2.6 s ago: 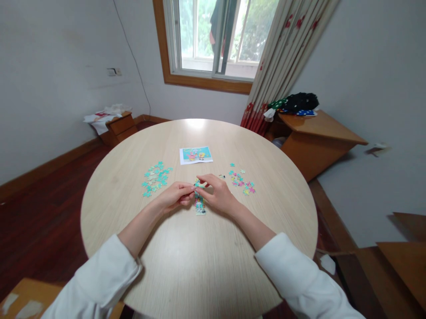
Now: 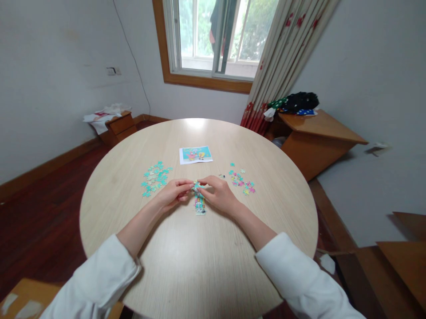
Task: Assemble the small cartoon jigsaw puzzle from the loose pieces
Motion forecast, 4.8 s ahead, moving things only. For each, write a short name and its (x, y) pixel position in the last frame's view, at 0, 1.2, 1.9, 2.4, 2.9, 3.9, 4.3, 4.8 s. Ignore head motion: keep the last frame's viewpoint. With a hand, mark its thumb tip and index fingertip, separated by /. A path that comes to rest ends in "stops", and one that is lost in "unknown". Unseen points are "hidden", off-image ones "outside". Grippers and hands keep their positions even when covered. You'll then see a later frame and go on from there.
left hand: (196, 186)/(195, 188) (189, 179)/(193, 177) (191, 185)/(194, 180) (197, 189)/(196, 182) (198, 188)/(196, 184) (198, 188)/(197, 183) (197, 187)/(196, 183) (192, 179)/(192, 178)

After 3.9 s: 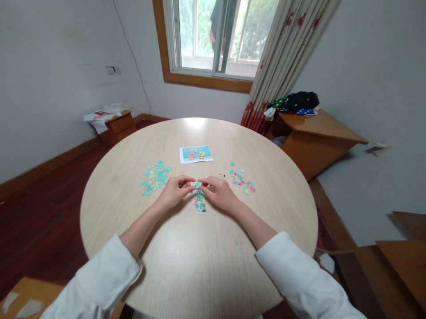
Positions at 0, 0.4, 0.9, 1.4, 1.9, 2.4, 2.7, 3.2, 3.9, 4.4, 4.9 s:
left hand: (198, 188)/(197, 183) (198, 187)/(197, 183) (193, 179)/(192, 177) (194, 181)/(197, 177) (196, 183)/(198, 179) (187, 174)/(187, 173) (186, 175)/(185, 173) (190, 177)/(188, 174) (200, 189)/(198, 185) stops
right hand: (200, 187)/(196, 182) (200, 187)/(196, 182) (202, 183)/(198, 183) (188, 191)/(186, 185) (195, 185)/(194, 190) (207, 176)/(204, 180) (209, 177)/(205, 177) (206, 181)/(206, 183) (201, 181)/(199, 185) (199, 184)/(198, 185) (202, 185)/(198, 184)

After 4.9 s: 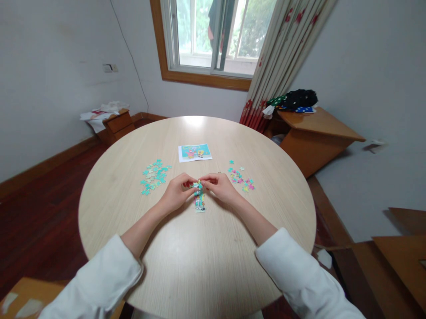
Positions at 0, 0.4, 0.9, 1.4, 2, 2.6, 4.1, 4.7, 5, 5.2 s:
teal puzzle piece with dark marking: (200, 187) (201, 187) (201, 189) (203, 191) (208, 195) (217, 197) stops
left hand: (199, 188)/(198, 185) (200, 188)/(198, 186) (200, 190)/(198, 188) (198, 189)/(197, 187) (199, 195)/(194, 195) stops
right hand: (201, 183)/(197, 182) (200, 181)/(197, 183) (200, 185)/(202, 187) (203, 187)/(204, 187) (207, 192)/(207, 190) (217, 195)/(217, 192) (209, 181)/(205, 175) (207, 181)/(204, 176) (207, 182)/(205, 178) (207, 184)/(206, 180)

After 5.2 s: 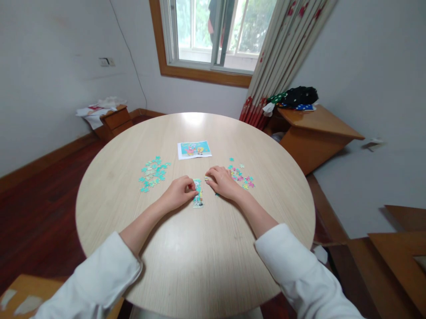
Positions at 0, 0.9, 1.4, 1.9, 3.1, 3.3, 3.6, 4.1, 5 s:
yellow cartoon face puzzle piece: (206, 178) (206, 179) (206, 179) (206, 180) (204, 193) stops
right hand: (207, 181)/(206, 177) (206, 183)/(204, 177) (206, 183)/(205, 177) (206, 183)/(209, 177) (202, 190)/(204, 190) (201, 191)/(203, 191) (201, 191)/(202, 191) (202, 190)/(203, 190) (204, 186)/(204, 189)

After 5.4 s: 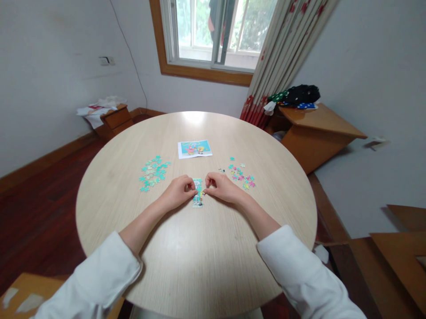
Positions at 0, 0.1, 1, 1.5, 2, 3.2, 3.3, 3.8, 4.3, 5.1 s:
left hand: (196, 191)/(193, 192) (196, 191)/(193, 192) (196, 192)/(193, 192) (186, 180)/(186, 183) (182, 181)/(190, 178) (186, 182)/(189, 182) stops
right hand: (205, 191)/(207, 188) (205, 190)/(208, 187) (204, 190)/(210, 188) (229, 167)/(226, 167) (219, 178)/(219, 176) (219, 179)/(219, 177) (219, 179)/(219, 177) (216, 179)/(217, 179) (239, 164)/(235, 165) (245, 171)/(241, 172)

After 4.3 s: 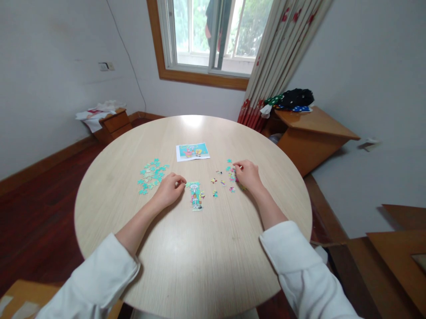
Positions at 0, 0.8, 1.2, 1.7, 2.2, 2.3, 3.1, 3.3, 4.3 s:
right hand: (236, 166)/(232, 167) (241, 173)/(238, 174) (237, 173)/(235, 172) (237, 171)/(232, 170) (235, 172)/(233, 172) stops

